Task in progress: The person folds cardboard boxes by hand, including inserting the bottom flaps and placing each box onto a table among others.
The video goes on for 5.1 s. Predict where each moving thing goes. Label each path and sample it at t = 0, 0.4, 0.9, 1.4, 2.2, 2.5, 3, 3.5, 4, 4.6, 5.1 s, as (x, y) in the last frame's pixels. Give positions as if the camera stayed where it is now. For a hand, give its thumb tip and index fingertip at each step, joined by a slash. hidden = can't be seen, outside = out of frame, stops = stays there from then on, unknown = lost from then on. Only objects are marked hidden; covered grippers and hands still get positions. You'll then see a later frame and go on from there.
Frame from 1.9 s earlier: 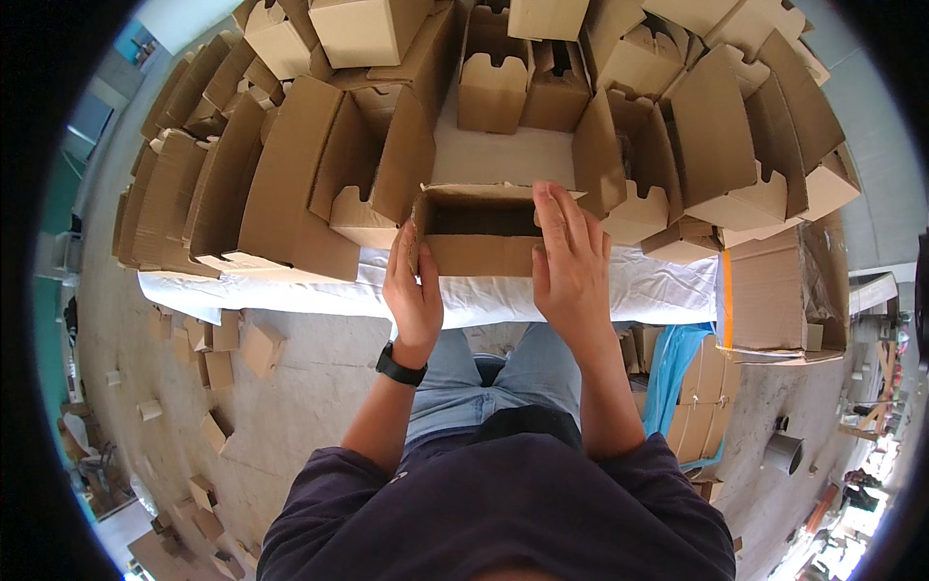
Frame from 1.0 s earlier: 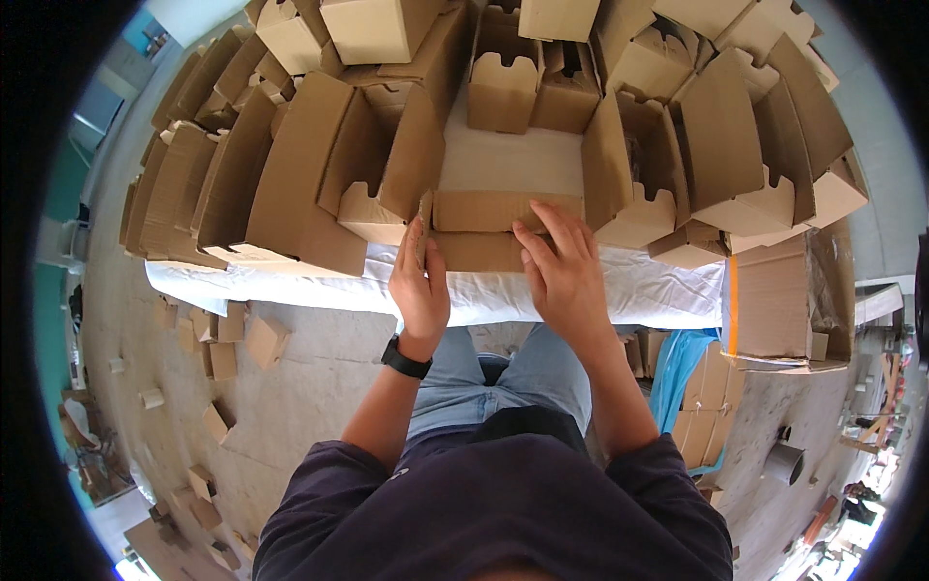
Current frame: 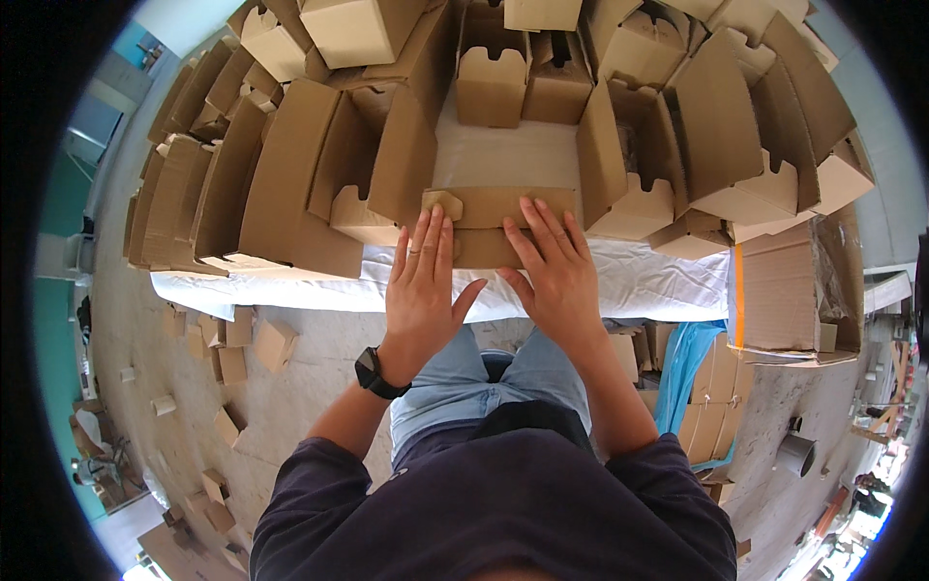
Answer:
small brown cardboard box: (496, 228) (498, 225) (496, 234) (503, 226) (497, 222) (487, 195) (469, 210) (506, 217) (499, 222) (491, 219) (504, 222)
left hand: (478, 279)/(447, 218) (477, 285)/(446, 221) (434, 276)/(393, 231) (437, 258)/(445, 223) (454, 282)/(412, 216) (424, 321)/(340, 227) (466, 264)/(407, 205) (482, 280)/(450, 211) (460, 276)/(441, 219) (448, 263)/(439, 207) (466, 273)/(450, 211)
right hand: (504, 269)/(514, 223) (513, 267)/(520, 221) (560, 265)/(588, 229) (584, 239)/(590, 218) (519, 268)/(519, 242) (585, 254)/(599, 248) (541, 247)/(556, 223) (518, 283)/(563, 220) (504, 286)/(554, 223) (502, 294)/(551, 228) (486, 277)/(548, 219)

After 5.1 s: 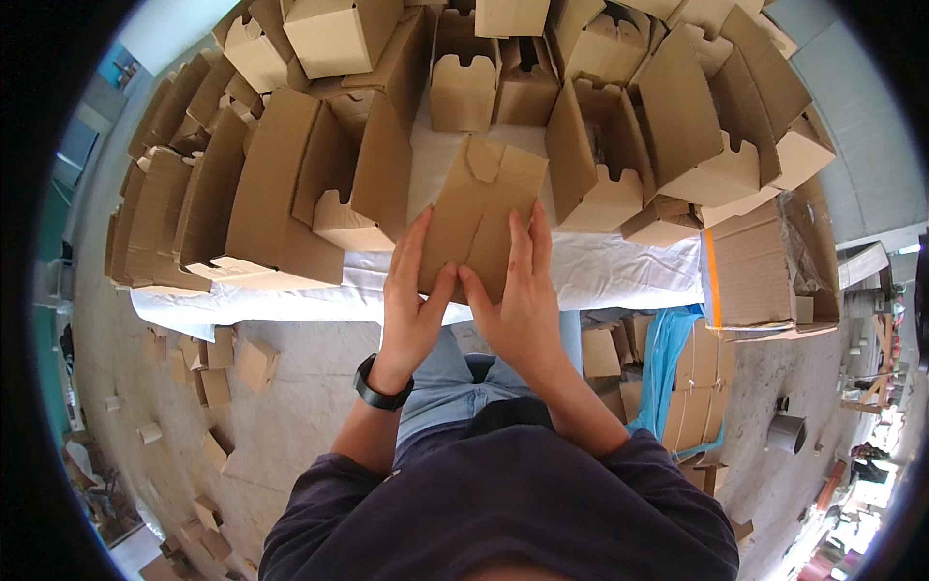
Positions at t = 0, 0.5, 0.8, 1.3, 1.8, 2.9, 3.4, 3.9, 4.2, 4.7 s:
small brown cardboard box: (480, 218) (477, 219) (485, 223) (484, 220) (481, 214) (477, 223) (479, 238) (536, 294) (529, 303) (520, 339)
left hand: (446, 270)/(428, 210) (447, 261)/(424, 206) (456, 266)/(424, 207) (450, 260)/(429, 206) (415, 248)/(415, 201) (417, 255)/(415, 214) (452, 336)/(480, 285) (502, 399)/(530, 357) (475, 402)/(509, 373) (465, 429)/(502, 422)
right hand: (466, 272)/(522, 213) (485, 277)/(526, 204) (522, 287)/(546, 214) (512, 284)/(537, 216) (513, 285)/(526, 217) (518, 161)/(532, 127) (569, 142)/(570, 134) (657, 261)/(632, 225) (668, 285)/(612, 260) (632, 320)/(579, 292)

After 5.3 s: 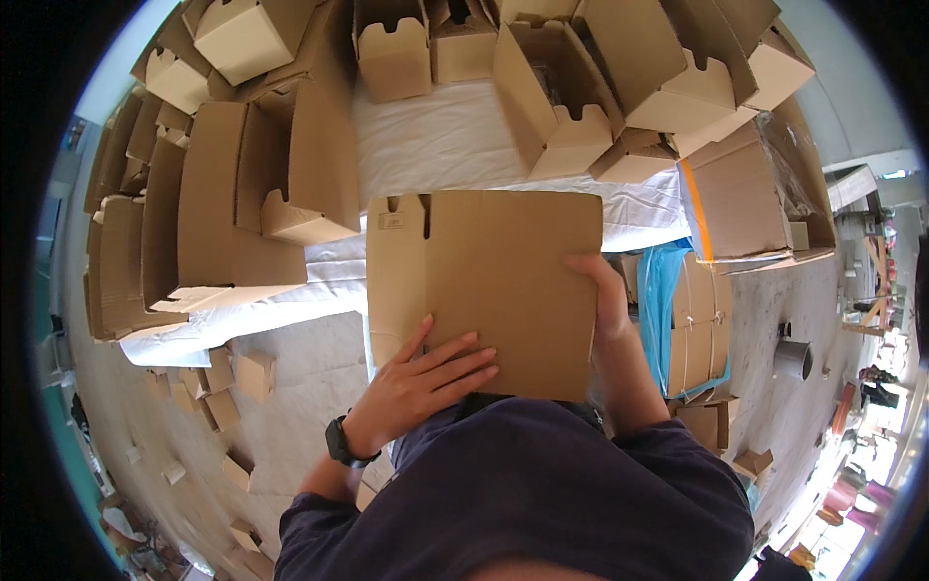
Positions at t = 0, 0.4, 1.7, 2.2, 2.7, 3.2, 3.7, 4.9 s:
small brown cardboard box: (486, 293) (459, 336) (654, 323) (664, 374) (711, 315) stops
small brown cardboard box: hidden hidden (705, 512) (705, 512) (705, 512) (705, 512) (696, 518) (466, 198)
left hand: (458, 399)/(491, 368) (391, 341)/(392, 298) (625, 355)/(628, 332) (609, 350)/(612, 328) (568, 293)/(565, 276) (555, 286)/(556, 272) (548, 271)/(552, 258) (458, 216)/(417, 158)
right hand: (584, 255)/(550, 241) (532, 345)/(505, 329) (661, 414)/(659, 398) (651, 422)/(660, 419) (712, 358)/(718, 357) (690, 434)/(704, 445) (677, 512)/(677, 511) (525, 175)/(544, 128)

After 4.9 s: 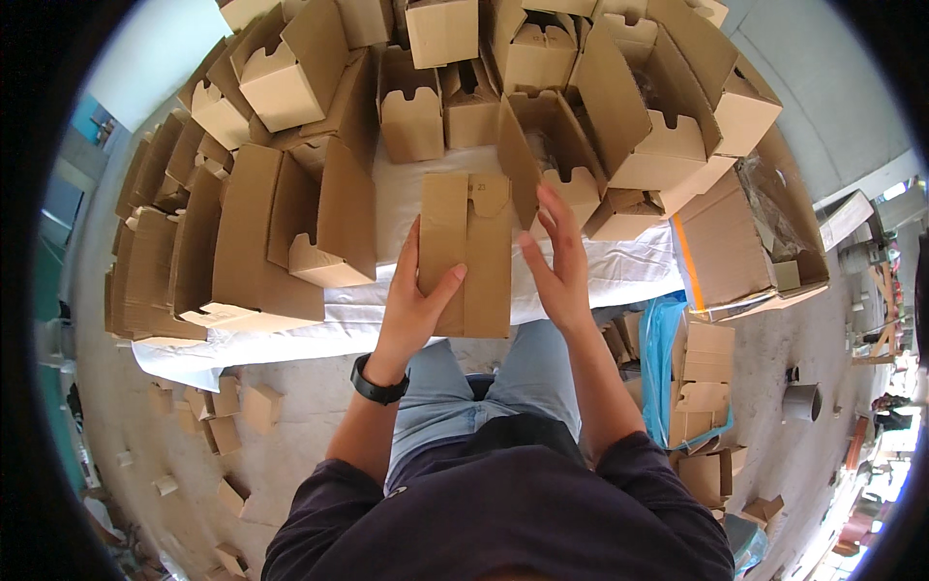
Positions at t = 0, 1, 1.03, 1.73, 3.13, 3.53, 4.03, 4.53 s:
small brown cardboard box: (466, 254) (469, 255) (466, 255) (457, 256) (438, 262) (460, 294) (459, 328) (490, 311)
left hand: (461, 270)/(428, 218) (467, 292)/(421, 222) (468, 290)/(422, 223) (456, 280)/(414, 219) (384, 278)/(347, 224) (381, 311)/(364, 272) (396, 349)/(391, 329) (415, 328)/(410, 316)
right hand: (520, 236)/(536, 193) (500, 167)/(508, 170) (500, 164)/(507, 169) (462, 344)/(495, 263) (476, 342)/(513, 286) (525, 359)/(564, 270) (546, 329)/(540, 323) (567, 302)/(608, 299)

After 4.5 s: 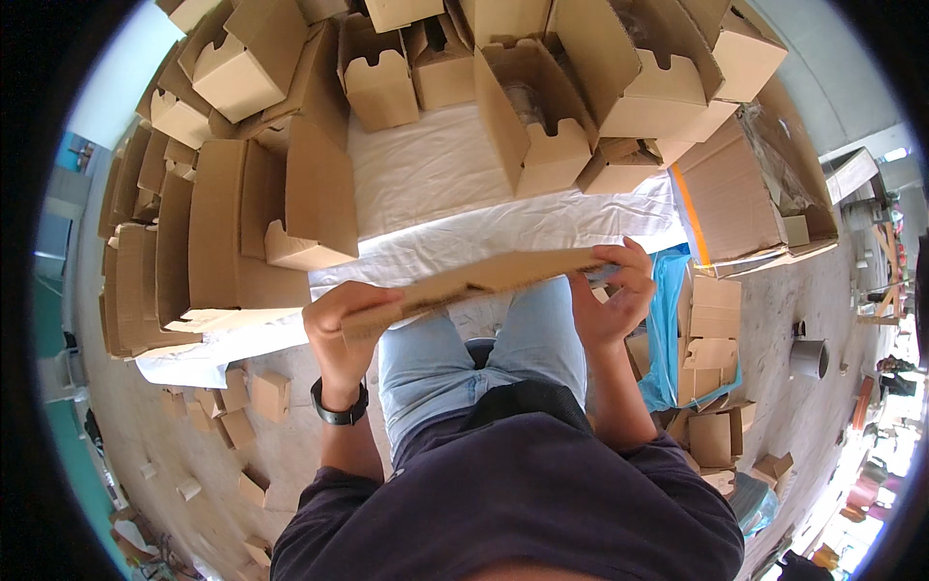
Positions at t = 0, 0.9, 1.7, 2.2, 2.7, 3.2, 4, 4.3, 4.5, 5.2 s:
small brown cardboard box: (472, 283) (604, 328) (710, 324) stops
small brown cardboard box: hidden (677, 483) (677, 483) (677, 483) (672, 478) (696, 473) (460, 244) (444, 246) (457, 244) (446, 254)
left hand: (397, 307)/(390, 294) (503, 309)/(501, 283) (529, 328)/(534, 309) (532, 325)/(537, 310) (520, 312)/(526, 299) (512, 314)/(520, 297) (435, 318)/(359, 229) (422, 306)/(371, 230) (417, 309)/(397, 252) (390, 306)/(405, 294)
right hand: (561, 264)/(606, 259) (620, 374)/(629, 342) (694, 343)/(713, 348) (675, 374)/(691, 369) (687, 494)/(695, 496) (697, 480)/(688, 483) (543, 239)/(539, 216) (541, 221)/(547, 175) (564, 228)/(566, 170) (508, 231)/(495, 191)

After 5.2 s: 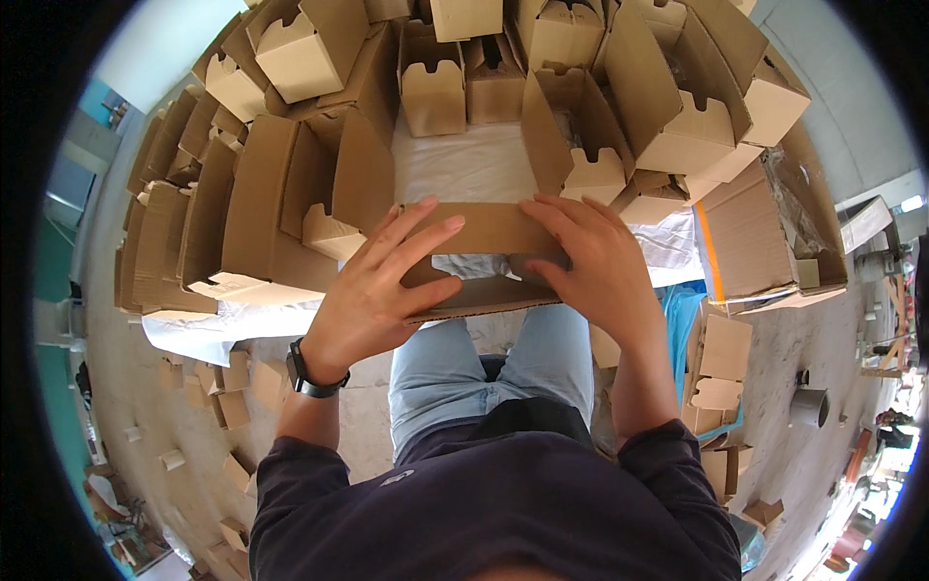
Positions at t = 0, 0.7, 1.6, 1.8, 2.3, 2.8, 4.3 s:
small brown cardboard box: (486, 259) (478, 247) (518, 249) (582, 312) (721, 384) (711, 360) (723, 369)
small brown cardboard box: (721, 472) (721, 472) (721, 472) (721, 472) (721, 472) (721, 472) (565, 316)
left hand: (424, 302)/(442, 291) (405, 283)/(365, 252) (427, 291)/(422, 253) (512, 337)/(510, 309) (582, 381)/(593, 370) (572, 372)/(581, 362) (518, 394)/(460, 225)
right hand: (547, 244)/(541, 205) (564, 278)/(564, 191) (592, 339)/(601, 300) (615, 399)/(624, 368) (692, 433)/(698, 429) (687, 378)/(700, 375) (608, 331)/(607, 309)

